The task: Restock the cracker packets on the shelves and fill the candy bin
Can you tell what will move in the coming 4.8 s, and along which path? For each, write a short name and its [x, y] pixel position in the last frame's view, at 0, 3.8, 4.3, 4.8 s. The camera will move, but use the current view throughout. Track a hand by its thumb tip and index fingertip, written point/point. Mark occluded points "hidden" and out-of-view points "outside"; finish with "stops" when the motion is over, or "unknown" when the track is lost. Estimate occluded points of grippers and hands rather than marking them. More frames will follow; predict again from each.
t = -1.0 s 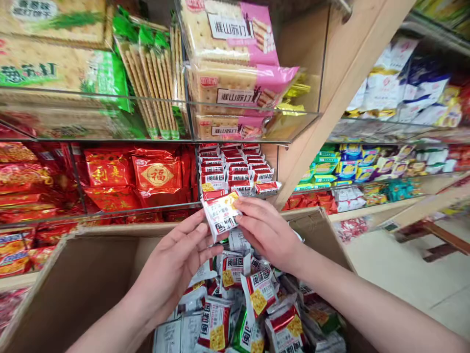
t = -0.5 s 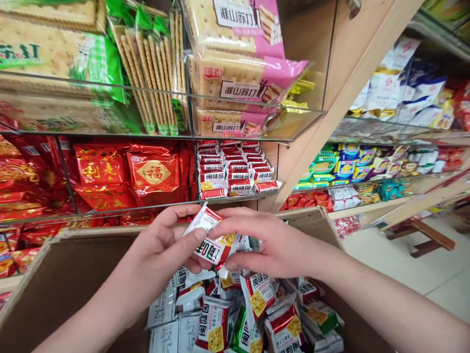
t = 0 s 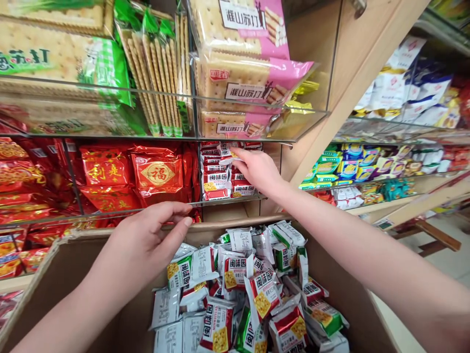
right hand: [235, 161]/[230, 148] [208, 134]/[212, 134] [208, 130]/[211, 126] [203, 139]/[199, 139]

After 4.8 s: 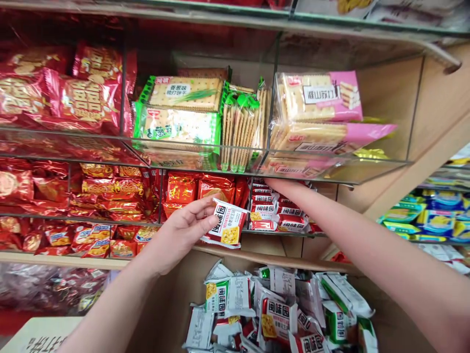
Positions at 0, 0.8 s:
red and white cracker packet: [226, 224] [233, 244]
left hand: [220, 217]/[221, 199] [226, 231]/[227, 218]
right hand: [257, 167]/[252, 166] [248, 254]/[247, 224]

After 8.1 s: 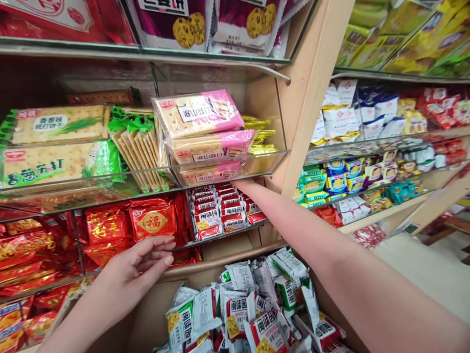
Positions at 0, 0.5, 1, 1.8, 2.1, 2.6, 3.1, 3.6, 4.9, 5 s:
red and white cracker packet: hidden hidden hidden [240, 310] [240, 306] [222, 291] [231, 296] [232, 296] [211, 190] [212, 190]
left hand: [172, 259]/[174, 243] [171, 256]/[174, 243] [174, 260]/[175, 245] [241, 334]/[222, 267] [237, 325]/[216, 270] [234, 313]/[211, 290] [252, 322]/[216, 296] [253, 324]/[216, 300] [181, 263]/[181, 257] [181, 265]/[181, 257]

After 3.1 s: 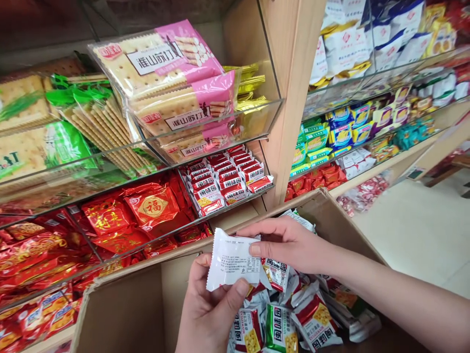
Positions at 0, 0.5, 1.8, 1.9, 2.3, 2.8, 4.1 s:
red and white cracker packet: [235, 260] [236, 260] [203, 166] [204, 166] hidden hidden hidden
left hand: [257, 279]/[220, 262] [258, 280]/[222, 265] [184, 240]/[185, 234] [185, 241]/[185, 234] [184, 240]/[185, 232] [184, 239]/[183, 232] [187, 239]/[184, 217]
right hand: [249, 254]/[233, 238] [251, 255]/[235, 238] [209, 158]/[210, 160] [209, 155]/[210, 158] unknown

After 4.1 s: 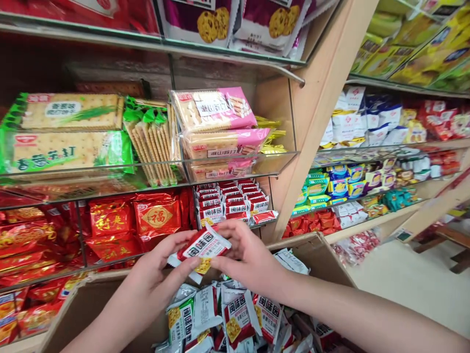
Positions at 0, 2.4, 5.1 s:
left hand: [195, 257]/[194, 233] [198, 245]/[196, 237] unknown

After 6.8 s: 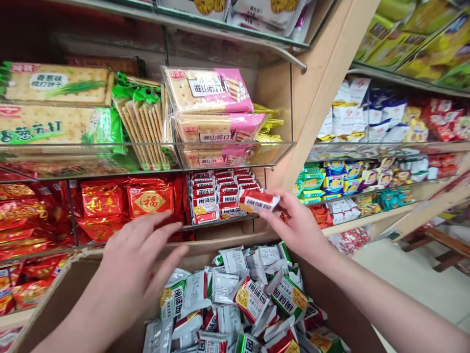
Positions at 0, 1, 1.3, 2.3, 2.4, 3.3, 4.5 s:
red and white cracker packet: hidden hidden hidden [191, 290] [201, 259] [228, 186] hidden
left hand: [184, 254]/[184, 231] [177, 246]/[179, 237] [175, 247]/[177, 237] [159, 256]/[164, 236] [177, 264]/[177, 230] [178, 249]/[182, 240] [177, 252]/[183, 241]

